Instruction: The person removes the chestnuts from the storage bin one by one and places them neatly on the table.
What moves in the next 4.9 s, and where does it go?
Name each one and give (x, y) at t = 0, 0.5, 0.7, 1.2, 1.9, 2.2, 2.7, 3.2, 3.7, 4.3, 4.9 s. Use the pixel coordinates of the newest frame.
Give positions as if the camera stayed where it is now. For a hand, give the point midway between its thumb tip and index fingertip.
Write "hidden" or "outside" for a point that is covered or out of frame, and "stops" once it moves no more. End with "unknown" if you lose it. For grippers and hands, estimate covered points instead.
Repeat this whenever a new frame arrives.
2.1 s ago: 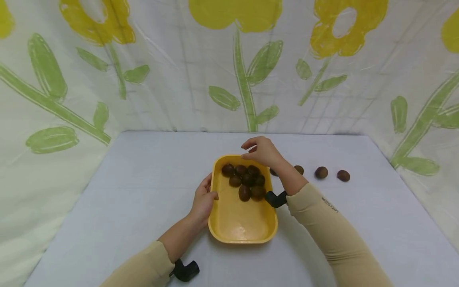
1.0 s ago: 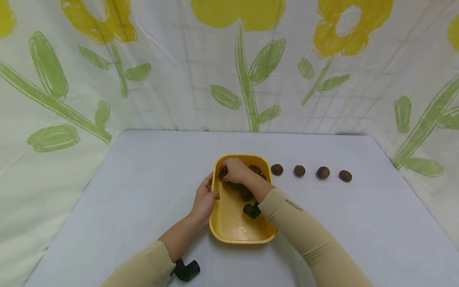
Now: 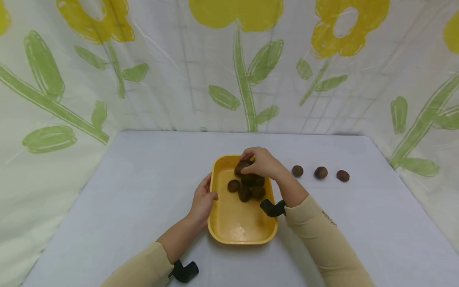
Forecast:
brown chestnut: (245, 165) (271, 165) (277, 169) (278, 186) stops
right hand: (238, 168) (264, 167) (271, 173) (273, 186) (273, 187) (274, 187) (276, 186) (274, 168) (257, 157) (227, 174) (222, 186)

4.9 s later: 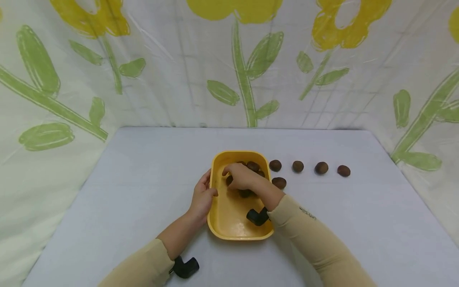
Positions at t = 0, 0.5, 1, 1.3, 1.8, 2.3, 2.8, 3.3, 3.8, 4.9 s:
brown chestnut: (230, 181) (228, 179) (230, 175) (240, 170) (265, 160) (288, 168) (299, 179) (302, 183) (302, 183) hidden
right hand: (222, 182) (222, 181) (223, 177) (231, 173) (258, 162) (281, 168) (293, 179) (296, 183) (297, 182) (250, 157)

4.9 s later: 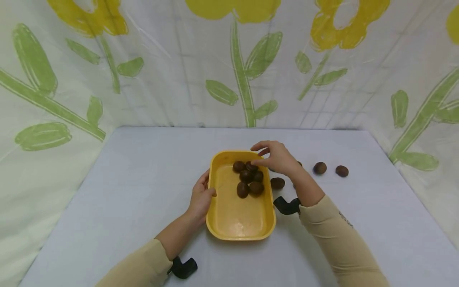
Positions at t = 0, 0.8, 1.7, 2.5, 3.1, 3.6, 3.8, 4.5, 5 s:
brown chestnut: (239, 167) (237, 165) (232, 168) (246, 164) (280, 163) (304, 169) (314, 175) (326, 184) (322, 184)
right hand: (249, 157) (230, 166) (227, 173) (241, 165) (276, 164) (298, 168) (307, 173) (318, 182) (318, 184)

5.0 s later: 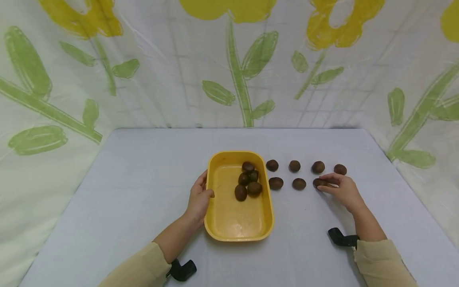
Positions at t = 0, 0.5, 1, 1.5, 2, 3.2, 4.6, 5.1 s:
brown chestnut: (248, 167) (248, 167) (248, 167) (248, 167) (248, 167) (234, 162) (315, 161) (340, 175)
right hand: (316, 183) (315, 179) (295, 163) (260, 154) (233, 164) (227, 165) (310, 158) (334, 173)

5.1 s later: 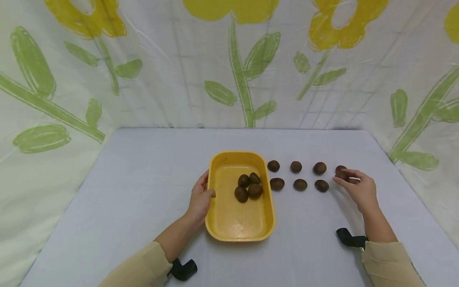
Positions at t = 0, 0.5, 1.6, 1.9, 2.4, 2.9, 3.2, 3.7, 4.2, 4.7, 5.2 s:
brown chestnut: (342, 176) (343, 184) (346, 188) stops
brown chestnut: (244, 181) (244, 181) (244, 181) (244, 181) (244, 181) (244, 181) (244, 181) (238, 178) (235, 179) (246, 167) (276, 176)
right hand: (335, 174) (339, 182) (337, 174) (309, 163) (262, 158) (228, 163) (227, 170) (230, 178) (231, 182) (238, 169) (270, 177)

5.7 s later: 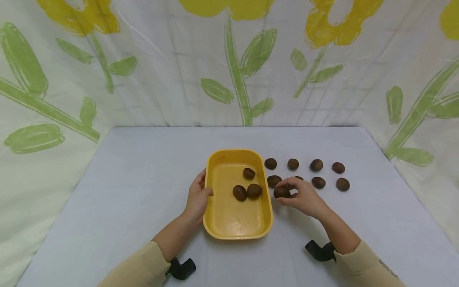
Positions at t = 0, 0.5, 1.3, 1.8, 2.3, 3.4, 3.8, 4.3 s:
brown chestnut: (282, 193) (279, 204) stops
brown chestnut: (240, 193) (240, 193) (240, 193) (240, 193) (240, 193) (229, 187) (237, 178) (274, 180)
right hand: (274, 194) (271, 206) (273, 200) (257, 175) (222, 184) (224, 191) (230, 183) (269, 182)

